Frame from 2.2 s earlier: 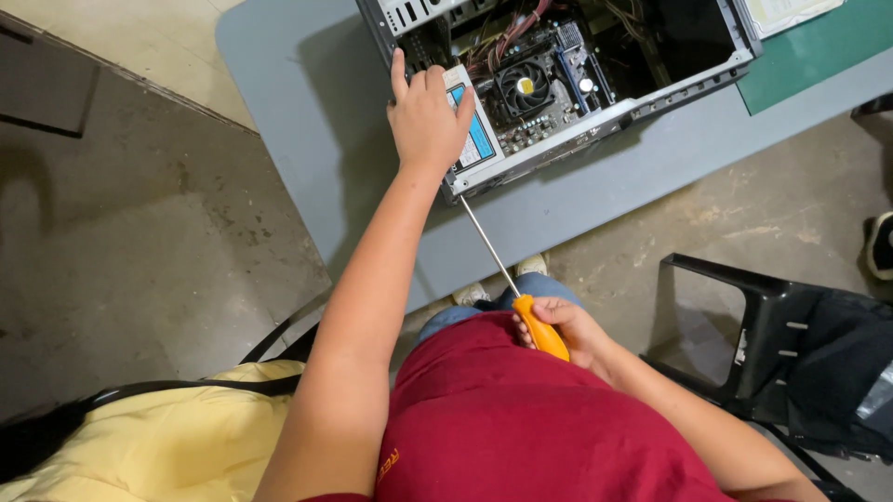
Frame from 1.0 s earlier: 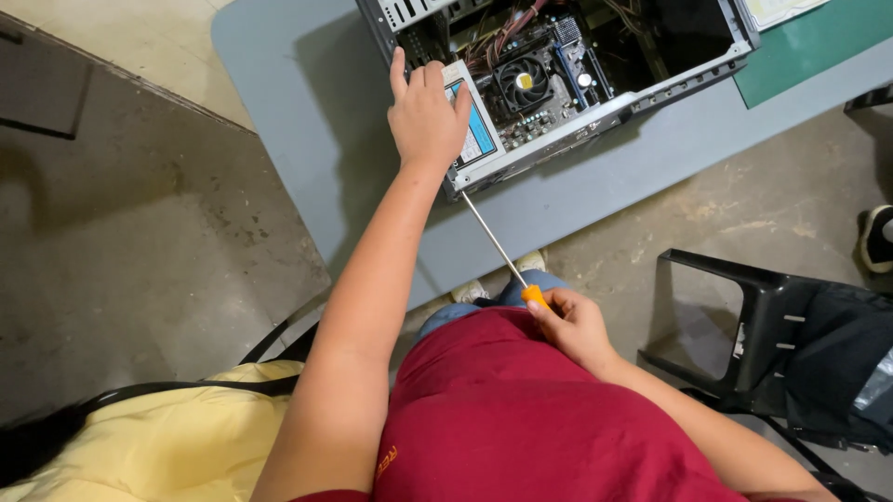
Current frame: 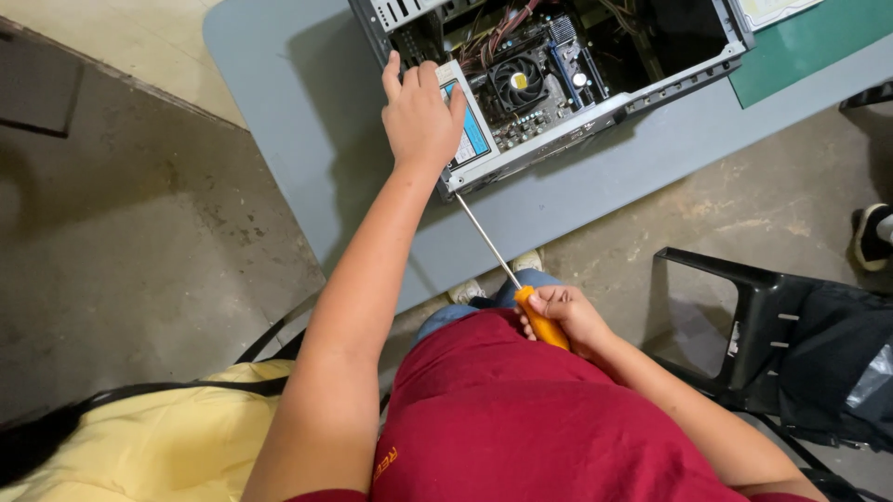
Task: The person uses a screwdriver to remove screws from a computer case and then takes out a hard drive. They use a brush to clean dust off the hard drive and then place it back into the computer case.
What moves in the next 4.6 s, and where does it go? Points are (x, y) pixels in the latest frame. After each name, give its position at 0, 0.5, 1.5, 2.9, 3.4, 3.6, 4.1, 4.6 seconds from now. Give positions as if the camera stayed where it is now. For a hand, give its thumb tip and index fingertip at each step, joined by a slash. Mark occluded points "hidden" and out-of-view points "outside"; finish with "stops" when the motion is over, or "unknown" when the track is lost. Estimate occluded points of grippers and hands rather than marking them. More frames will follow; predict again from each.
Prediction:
long screwdriver with yellow-orange handle: (515, 282) (517, 278) (746, 6) (746, 4) (750, 4) (751, 1) outside (767, 11)
bundle of red and multicolored power cables: (504, 29) (504, 29) (504, 29) (519, 4) (519, 21) (517, 21) (499, 12) (477, 26)
left hand: (457, 87)/(433, 70) (462, 85)/(435, 71) (478, 85)/(428, 78) (560, 27)/outside (526, 26)/(525, 3) (521, 30)/(523, 7) (484, 13)/(492, 3) (474, 33)/(478, 33)
right hand: (529, 298)/(521, 313) (534, 293)/(523, 313) (712, 62)/(743, 54) (725, 52)/(750, 43) (720, 56)/(744, 49) (720, 53)/(745, 47) (724, 47)/(748, 40) (748, 47)/(750, 55)

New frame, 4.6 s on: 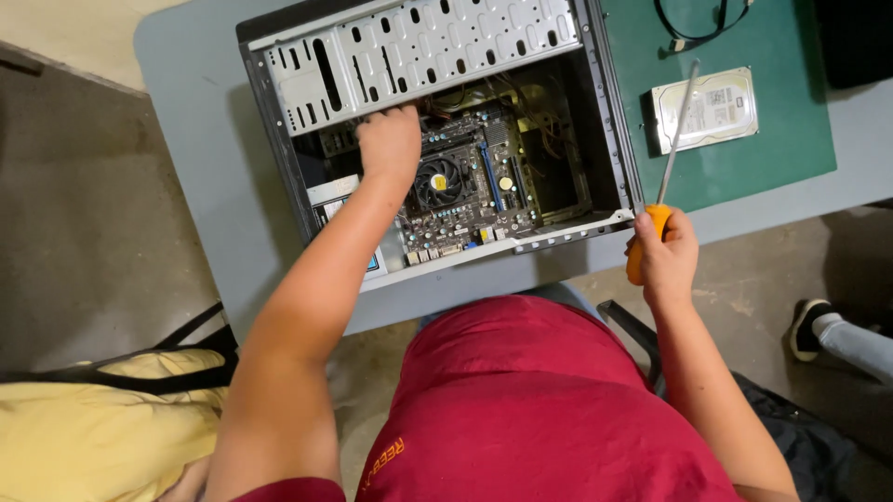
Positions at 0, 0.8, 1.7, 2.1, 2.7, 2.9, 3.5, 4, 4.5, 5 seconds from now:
long screwdriver with yellow-orange handle: (664, 184) (706, 204) (744, 143) (748, 137) (708, 125) (702, 123) (717, 119) stops
hard drive: (705, 110) (705, 110) (696, 112) (742, 98) (758, 99) (670, 126) (511, 167) (535, 140) (524, 156) (547, 128)
left hand: (399, 124)/(403, 125) (583, 111)/(548, 81) (670, 160)/(700, 75) (763, 137)/(702, 92) (767, 141)/(752, 93) (683, 186)/(663, 123) (507, 182)/(494, 180) (553, 147)/(542, 155) (528, 171)/(524, 166) (569, 147)/(555, 126)
right hand: (640, 213)/(646, 216) (688, 222)/(694, 224) (741, 170)/(762, 159) (749, 163)/(769, 153) (712, 151)/(736, 136) (706, 151)/(730, 130) (707, 143)/(745, 105) (583, 179)/(584, 135) (596, 158)/(597, 113) (555, 194)/(567, 112)

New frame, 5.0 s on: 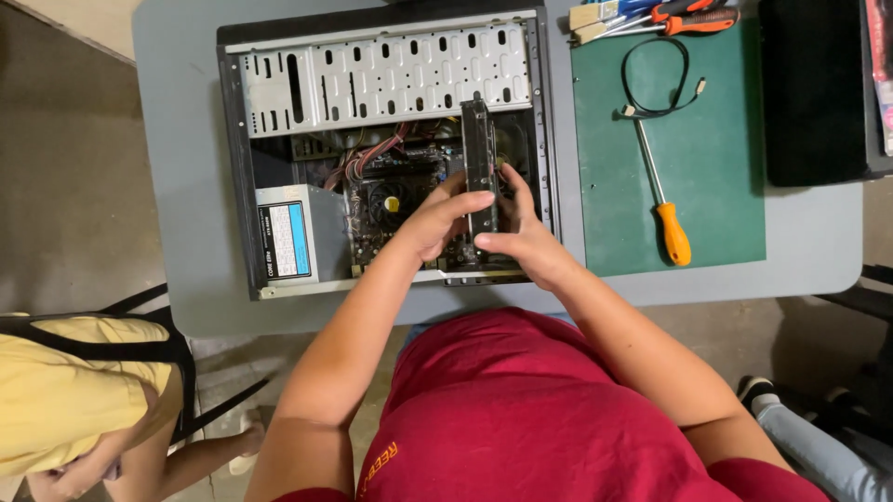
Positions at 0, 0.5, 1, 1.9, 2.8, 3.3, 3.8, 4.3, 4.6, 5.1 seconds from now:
hard drive: (480, 174) (512, 188) (514, 190) (526, 211) (539, 193) (574, 171) (674, 161) (680, 156) (660, 159) (655, 155)
paintbrush with blue and yellow handle: (617, 8) (617, 8) (617, 8) (617, 8) (621, 12) outside (877, 115) (818, 175) (812, 144) (831, 137)
left hand: (494, 196)/(493, 173) (516, 200)/(501, 180) (447, 159)/(468, 137) (546, 226)/(521, 154) (544, 202)/(552, 166) (531, 137)/(607, 158) (660, 106)/(704, 164) (677, 100)/(715, 164) (660, 106)/(697, 168) (648, 102)/(689, 159)
right hand: (469, 238)/(504, 163) (475, 239)/(504, 189) (489, 251)/(520, 190) (514, 296)/(556, 183) (636, 8)/(633, 3) (756, 57)/(752, 32) (887, 122)/(869, 115) (825, 166)/(817, 180) (824, 143)/(824, 147) (841, 134)/(834, 143)

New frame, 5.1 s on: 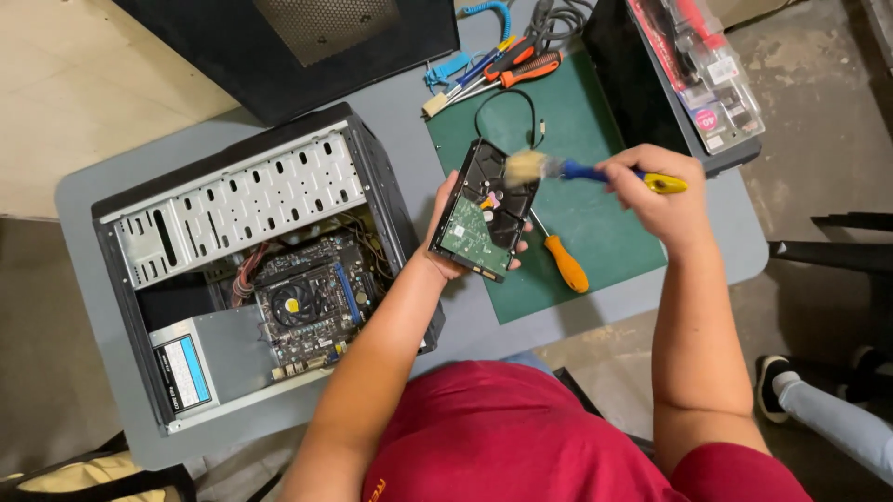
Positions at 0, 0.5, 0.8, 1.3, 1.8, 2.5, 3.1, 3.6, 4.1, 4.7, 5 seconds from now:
hard drive: (486, 209) (485, 203) (483, 207) (477, 214) (478, 216) (476, 216) (475, 212) (474, 214) (475, 218) (479, 225) (483, 228)
paintbrush with blue and yellow handle: (592, 173) (580, 253) (592, 251) (590, 251) (582, 252) (573, 245) (558, 249) (561, 279) (583, 227) stops
left hand: (457, 169)/(522, 203) (453, 163)/(515, 182) (458, 157)/(515, 175) (456, 181)/(511, 199) (461, 184)/(512, 202) (455, 182)/(511, 198) (449, 181)/(508, 194) (450, 175)/(502, 184) (447, 185)/(510, 202) (454, 186)/(515, 221) (463, 190)/(517, 224)
right hand: (606, 165)/(604, 175) (582, 249)/(583, 255) (587, 241)/(593, 246) (595, 269)/(595, 265) (580, 259)/(582, 256) (577, 255)/(580, 252) (564, 263)/(563, 260) (557, 282)/(564, 283) (588, 225)/(598, 229) (584, 219)/(593, 214) (584, 224)/(590, 219)

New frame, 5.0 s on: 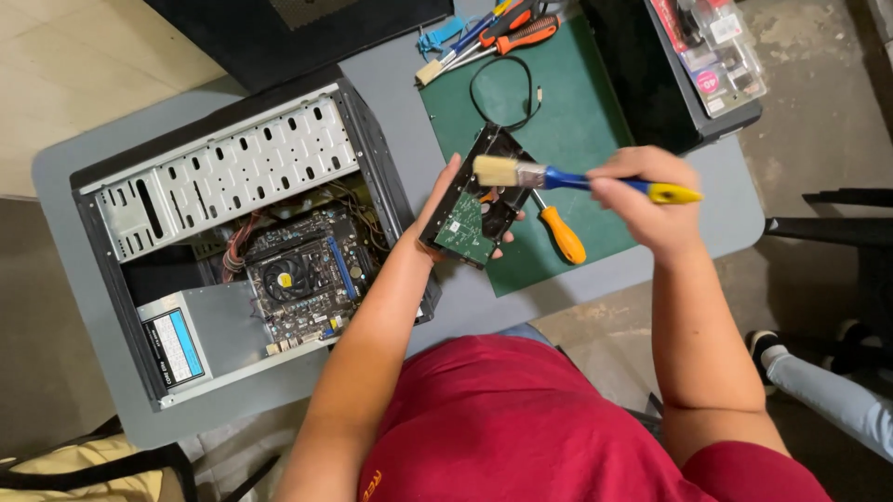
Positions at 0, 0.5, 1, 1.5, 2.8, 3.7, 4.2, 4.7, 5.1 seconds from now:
hard drive: (479, 195) (472, 194) (488, 224) (486, 228) (476, 195) (473, 192) (468, 183) (475, 190) (466, 185)
paintbrush with blue and yellow handle: (583, 181) (618, 185) (625, 129) (611, 142) (515, 304) (514, 227) (626, 102) (598, 157) (615, 168)
left hand: (458, 156)/(514, 191) (449, 155)/(510, 188) (466, 205)/(527, 212) (457, 210)/(528, 207) (465, 159)/(489, 196) (465, 154)/(495, 185) (436, 165)/(503, 160) (432, 151)/(470, 152) (423, 147)/(453, 149)
right hand: (583, 183)/(589, 178) (617, 176)/(625, 180) (656, 97)/(657, 120) (632, 99)/(631, 122) (503, 317)/(502, 314) (509, 248)/(522, 242) (638, 91)/(624, 88) (629, 149)/(609, 147) (648, 169)/(630, 163)

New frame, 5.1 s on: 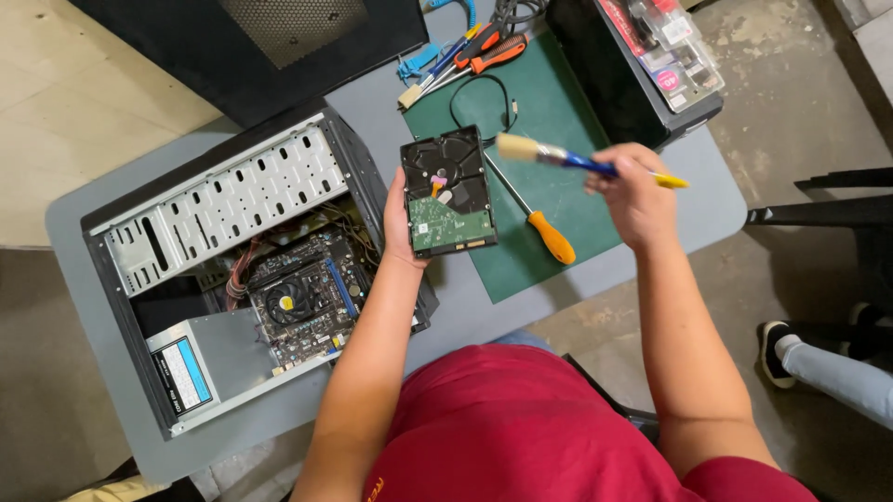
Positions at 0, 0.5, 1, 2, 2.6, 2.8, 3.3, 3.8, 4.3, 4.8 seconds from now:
hard drive: (448, 192) (441, 186) (436, 185) (430, 184) (433, 182) (432, 182) (434, 183) (435, 179) (447, 192) (446, 196)
paintbrush with blue and yellow handle: (589, 165) (560, 269) (579, 245) (535, 264) (572, 236) (492, 294) (561, 239) (575, 230) (594, 216) (591, 167)
left hand: (404, 161)/(433, 161) (396, 164)/(431, 163) (389, 163)/(423, 167) (386, 171)/(419, 169) (387, 168)/(420, 167) (385, 169)/(420, 168) (388, 168)/(423, 168) (391, 163)/(424, 163) (409, 163)/(439, 164) (404, 171)/(437, 164)
right hand: (619, 162)/(603, 158) (567, 280)/(555, 273) (579, 268)/(573, 251) (541, 281)/(528, 268) (568, 258)/(564, 240) (489, 312)/(482, 296) (559, 259)/(553, 242) (574, 245)/(569, 234) (618, 201)/(601, 204) (613, 164)/(594, 162)

